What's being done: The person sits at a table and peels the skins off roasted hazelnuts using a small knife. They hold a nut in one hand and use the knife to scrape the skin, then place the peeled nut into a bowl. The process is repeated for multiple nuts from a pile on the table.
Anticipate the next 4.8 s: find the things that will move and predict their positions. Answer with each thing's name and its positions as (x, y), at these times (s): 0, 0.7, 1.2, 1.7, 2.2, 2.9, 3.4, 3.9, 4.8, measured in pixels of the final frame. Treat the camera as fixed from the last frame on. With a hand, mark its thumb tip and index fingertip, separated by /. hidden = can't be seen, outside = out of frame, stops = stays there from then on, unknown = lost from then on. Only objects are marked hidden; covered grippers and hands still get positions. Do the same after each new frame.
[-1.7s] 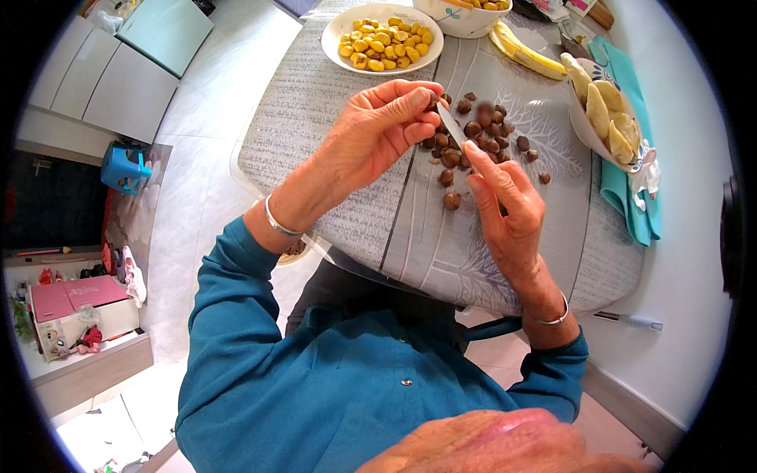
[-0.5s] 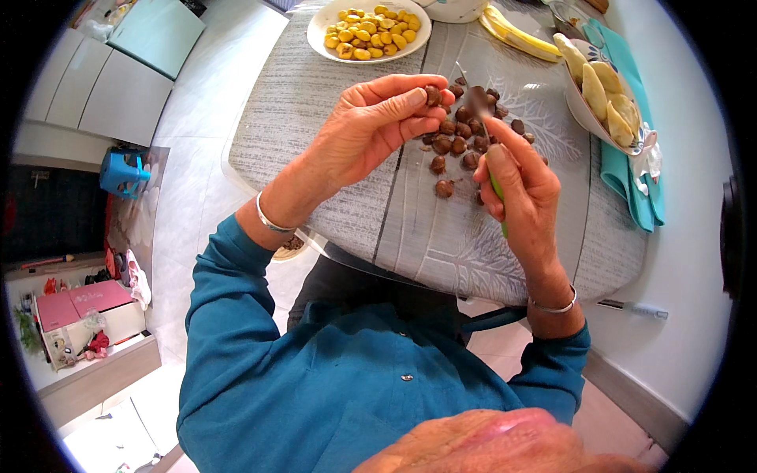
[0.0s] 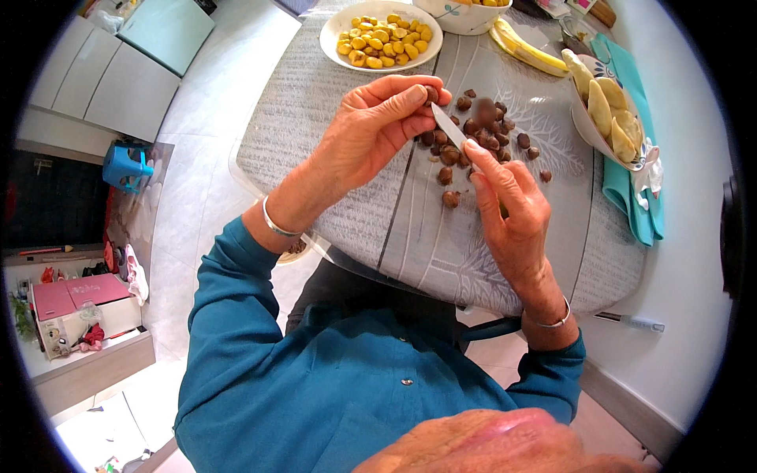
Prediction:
small knife with green handle: (467, 151) (508, 159) (513, 155) (509, 156) (507, 156) (516, 156) (510, 158) (500, 164) (501, 160)
small round nut with yellow kernel: (431, 95) (448, 115) (479, 150) (477, 154) (480, 160) (484, 156) (474, 163) (466, 171) (469, 164)
left hand: (410, 88)/(436, 82) (431, 107)/(458, 106) (466, 151)/(479, 138) (464, 158)/(475, 147) (466, 162)/(483, 148) (468, 161)/(471, 152) (464, 172)/(464, 165) (455, 175)/(456, 169) (461, 164)/(457, 162)
right hand: (473, 180)/(472, 144) (489, 163)/(481, 150) (489, 161)/(487, 148) (477, 167)/(483, 150) (496, 162)/(484, 161) (501, 155)/(488, 155) (485, 167)/(477, 164) (471, 176)/(471, 170) (486, 164)/(469, 164)

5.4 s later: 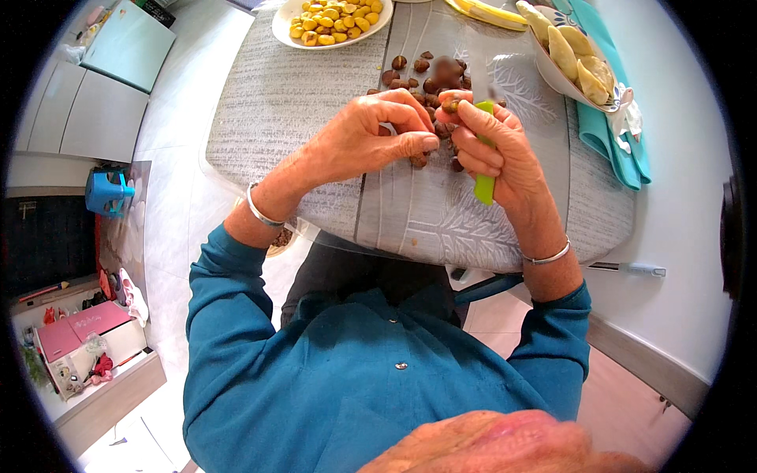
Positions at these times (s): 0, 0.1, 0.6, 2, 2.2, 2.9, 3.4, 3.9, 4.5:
small knife with green handle: (484, 106) (482, 107) (474, 118) (431, 103) (431, 103) (429, 106) (429, 108) (435, 107) (437, 113)
small round nut with yellow kernel: (451, 105) (449, 106) (414, 79) (385, 61) (384, 61) (381, 65) (384, 71) (387, 77) (388, 84)
left hand: (422, 144)/(428, 137) (418, 132)/(424, 120) (404, 90)/(422, 71) (361, 55)/(388, 48) (361, 56)/(389, 51) (358, 58)/(389, 57) (368, 68)/(394, 61) (385, 86)/(395, 65) (386, 94)/(395, 78)
right hand: (473, 104)/(445, 100) (469, 103)/(444, 99) (464, 107)/(441, 105) (442, 133)/(429, 92) (443, 132)/(430, 92) (442, 135)/(426, 96) (446, 137)/(426, 98) (457, 140)/(430, 98) (457, 143)/(426, 102)

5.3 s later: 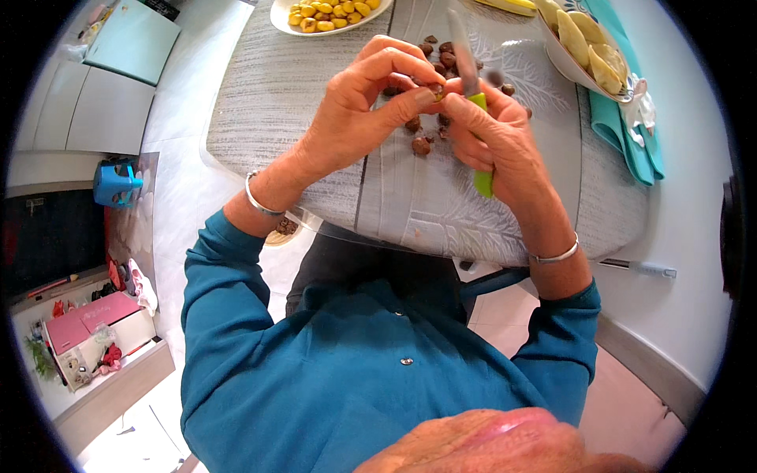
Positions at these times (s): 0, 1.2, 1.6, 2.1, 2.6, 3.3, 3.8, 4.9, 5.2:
small knife with green handle: (474, 97) (503, 90) (499, 92) (481, 82) (436, 93) stops
small round nut with yellow kernel: (438, 93) (457, 93) (449, 92) (413, 54) (378, 39) (382, 46) (388, 58) (386, 56) (392, 61)
left hand: (423, 100)/(436, 84) (417, 80)/(430, 80) (432, 107)/(440, 92) (404, 62)/(417, 42) (363, 43)/(373, 21) (378, 61)/(378, 35) (385, 76)/(386, 50) (382, 64)/(385, 45) (386, 71)/(392, 50)
right hand: (464, 103)/(446, 94) (462, 102)/(463, 90) (457, 105)/(462, 87) (467, 99)/(469, 71) (448, 124)/(433, 77) (448, 126)/(434, 80) (447, 138)/(430, 86) (455, 135)/(432, 85) (450, 132)/(431, 87)

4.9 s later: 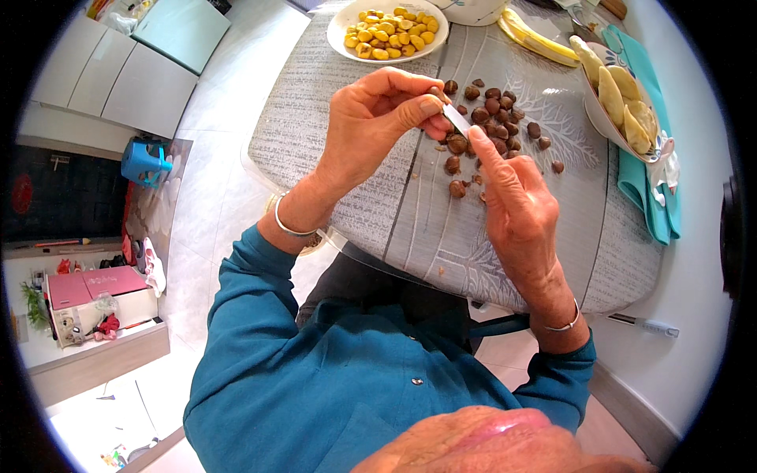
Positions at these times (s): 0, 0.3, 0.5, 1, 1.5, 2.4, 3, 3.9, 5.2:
small knife with green handle: (478, 142) (478, 142) (477, 147) (488, 165) (522, 147) (518, 153) (508, 160) (525, 144) (524, 149)
small round nut with yellow kernel: (436, 97) (441, 102) (442, 104) (446, 102) (493, 143) (494, 162) (490, 171) (494, 142) (483, 152)
left hand: (432, 105)/(437, 85) (434, 111)/(442, 91) (438, 114)/(444, 92) (441, 115)/(449, 98) (478, 149)/(489, 131) (476, 165)/(490, 157) (478, 160)/(486, 153) (477, 142)/(479, 139) (467, 151)/(469, 140)
right hand: (490, 181)/(476, 133) (485, 178)/(475, 133) (478, 176)/(473, 134) (497, 162)/(480, 142) (513, 146)/(491, 133) (509, 170)/(492, 159) (501, 173)/(485, 179) (511, 148)/(499, 141) (487, 157)/(486, 138)

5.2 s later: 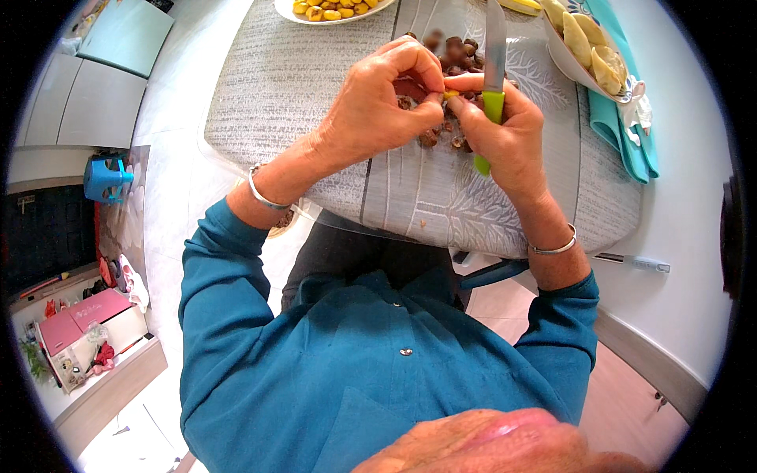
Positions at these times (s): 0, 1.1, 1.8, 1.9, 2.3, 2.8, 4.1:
small round nut with yellow kernel: (451, 98) (447, 95) (454, 98) (451, 99) (451, 103) (453, 94) (441, 81)
left hand: (433, 99)/(435, 87) (397, 83)/(406, 81) (431, 105)/(438, 94) (432, 109)/(435, 97) (432, 110)/(427, 109) (438, 104)/(437, 90) (432, 90)/(428, 79)
right hand: (455, 102)/(452, 83) (453, 103)/(452, 81) (451, 110)/(463, 95) (449, 112)/(463, 99) (455, 109)/(464, 101) (474, 94)/(463, 90) (470, 90)/(457, 100)

